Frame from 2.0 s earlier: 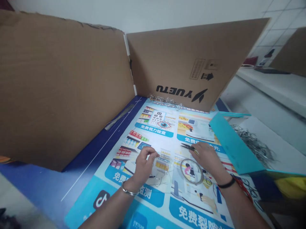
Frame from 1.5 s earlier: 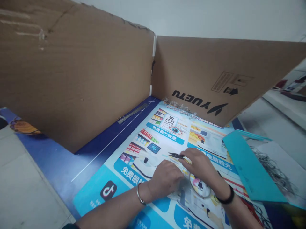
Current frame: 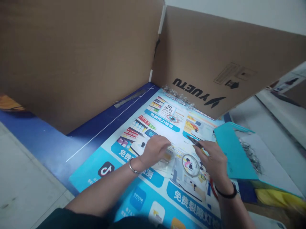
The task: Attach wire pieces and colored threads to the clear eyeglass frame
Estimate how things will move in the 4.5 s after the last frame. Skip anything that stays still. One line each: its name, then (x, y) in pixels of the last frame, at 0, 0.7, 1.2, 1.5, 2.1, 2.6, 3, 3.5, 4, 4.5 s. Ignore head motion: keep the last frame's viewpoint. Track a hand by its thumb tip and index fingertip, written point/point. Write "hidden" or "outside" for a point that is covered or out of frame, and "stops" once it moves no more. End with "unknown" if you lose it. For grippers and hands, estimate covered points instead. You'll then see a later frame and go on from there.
thin wire eyeglass frame: (168, 159) (174, 152) (182, 154) (176, 150) (180, 155) (180, 154) stops
yellow-handled pliers: (197, 143) (188, 144) (188, 144) (193, 142) (197, 147) stops
left hand: (168, 145)/(171, 147) (169, 140)/(173, 140) (183, 144)/(182, 143) (175, 138)/(174, 138) (179, 146)/(178, 147) (176, 142)/(177, 140) (175, 142)/(176, 139) (173, 142)/(173, 140) (176, 142)/(176, 144) (174, 141)/(174, 143)
right hand: (196, 147)/(196, 144) (191, 148)/(190, 144) (192, 148)/(191, 145) (195, 146)/(196, 144) (185, 148)/(184, 144) (193, 146)/(191, 149) (183, 151)/(183, 156) (188, 150)/(186, 153) (186, 151)/(185, 155) (192, 147)/(189, 149)

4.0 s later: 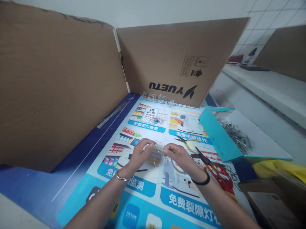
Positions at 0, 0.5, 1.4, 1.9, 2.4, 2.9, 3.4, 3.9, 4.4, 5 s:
thin wire eyeglass frame: (158, 153) (160, 154) (159, 158) (157, 162) stops
left hand: (153, 144)/(155, 146) (152, 144)/(154, 146) (156, 148)/(156, 152) (158, 151)/(158, 155) (157, 151)/(157, 156) (157, 152)/(157, 156) (156, 152)/(157, 157) (158, 153)/(159, 156) (156, 156)/(158, 156) (154, 157)/(156, 157)
right hand: (163, 150)/(165, 154) (170, 144)/(168, 148) (169, 150)/(163, 147) (164, 158)/(160, 154) (162, 158)/(160, 159) (165, 156)/(161, 155) (161, 160)/(161, 161) (163, 153)/(160, 154) (164, 152)/(162, 154) (162, 153)/(160, 154)

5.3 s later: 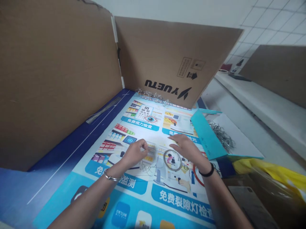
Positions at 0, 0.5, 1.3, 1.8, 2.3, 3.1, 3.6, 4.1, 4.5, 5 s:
yellow-handled pliers: (176, 138) (179, 138) (184, 133) (159, 149) stops
right hand: (171, 146)/(168, 139) (181, 142)/(180, 136) (181, 135)/(180, 132) (161, 151)/(164, 149) (161, 151)/(164, 150) (163, 151)/(163, 149) (163, 151)/(162, 147) (165, 151)/(162, 148) stops

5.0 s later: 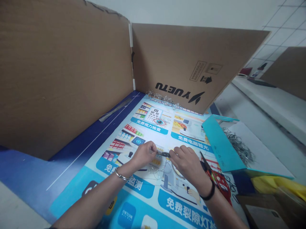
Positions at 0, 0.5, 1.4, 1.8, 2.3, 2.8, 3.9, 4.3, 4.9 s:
thin wire eyeglass frame: (156, 163) (157, 163) (157, 163) (157, 164) (158, 161) (161, 158) stops
yellow-handled pliers: (167, 155) (168, 155) (167, 155) (167, 154) (190, 145) (191, 148) stops
left hand: (154, 152)/(155, 152) (154, 152)/(155, 153) (154, 152)/(155, 152) (154, 151)/(155, 152) (155, 149)/(156, 149) (155, 151)/(158, 149) (161, 156)/(160, 156) (160, 155)/(160, 158) (159, 153)/(159, 155)
right hand: (172, 156)/(172, 155) (172, 156)/(173, 156) (171, 157)/(172, 156) (171, 156)/(172, 157) (190, 147)/(193, 146) (172, 154)/(173, 150) (169, 156)/(167, 154) (167, 156)/(164, 154) (168, 154)/(167, 152)

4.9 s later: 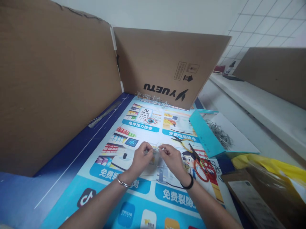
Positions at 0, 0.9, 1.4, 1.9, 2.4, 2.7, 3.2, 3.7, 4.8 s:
thin wire eyeglass frame: (156, 156) (158, 156) (158, 158) (159, 159) (158, 160) (157, 159) (156, 156) (154, 153) (152, 149)
left hand: (151, 150)/(152, 151) (153, 150)/(154, 151) (155, 152)/(158, 154) (155, 156)/(160, 157) (155, 155)/(158, 156) (155, 155)/(157, 157) (152, 150)/(154, 151) (149, 147)/(151, 148) (148, 145)/(150, 146)
right hand: (161, 149)/(159, 148) (162, 149)/(160, 150) (161, 151)/(159, 152) (161, 152)/(158, 152) (161, 153)/(157, 149) (161, 155)/(157, 147) (159, 152)/(157, 147) (183, 145)/(182, 137) (182, 139)/(179, 136)

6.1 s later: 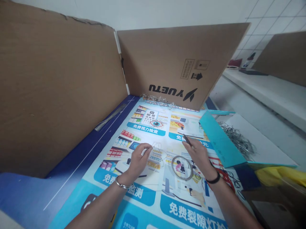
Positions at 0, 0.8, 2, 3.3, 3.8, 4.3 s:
thin wire eyeglass frame: (156, 153) (160, 163) (159, 167) (160, 174) (159, 169) (159, 170)
yellow-handled pliers: (188, 142) (170, 154) (170, 156) (173, 161) stops
left hand: (150, 149)/(151, 148) (152, 156)/(160, 155) (154, 158)/(161, 159) (156, 162)/(164, 168) (154, 159)/(162, 161) (154, 159)/(162, 162)
right hand: (184, 143)/(183, 137) (174, 156)/(172, 151) (170, 160)/(173, 156) (175, 161)/(175, 162) stops

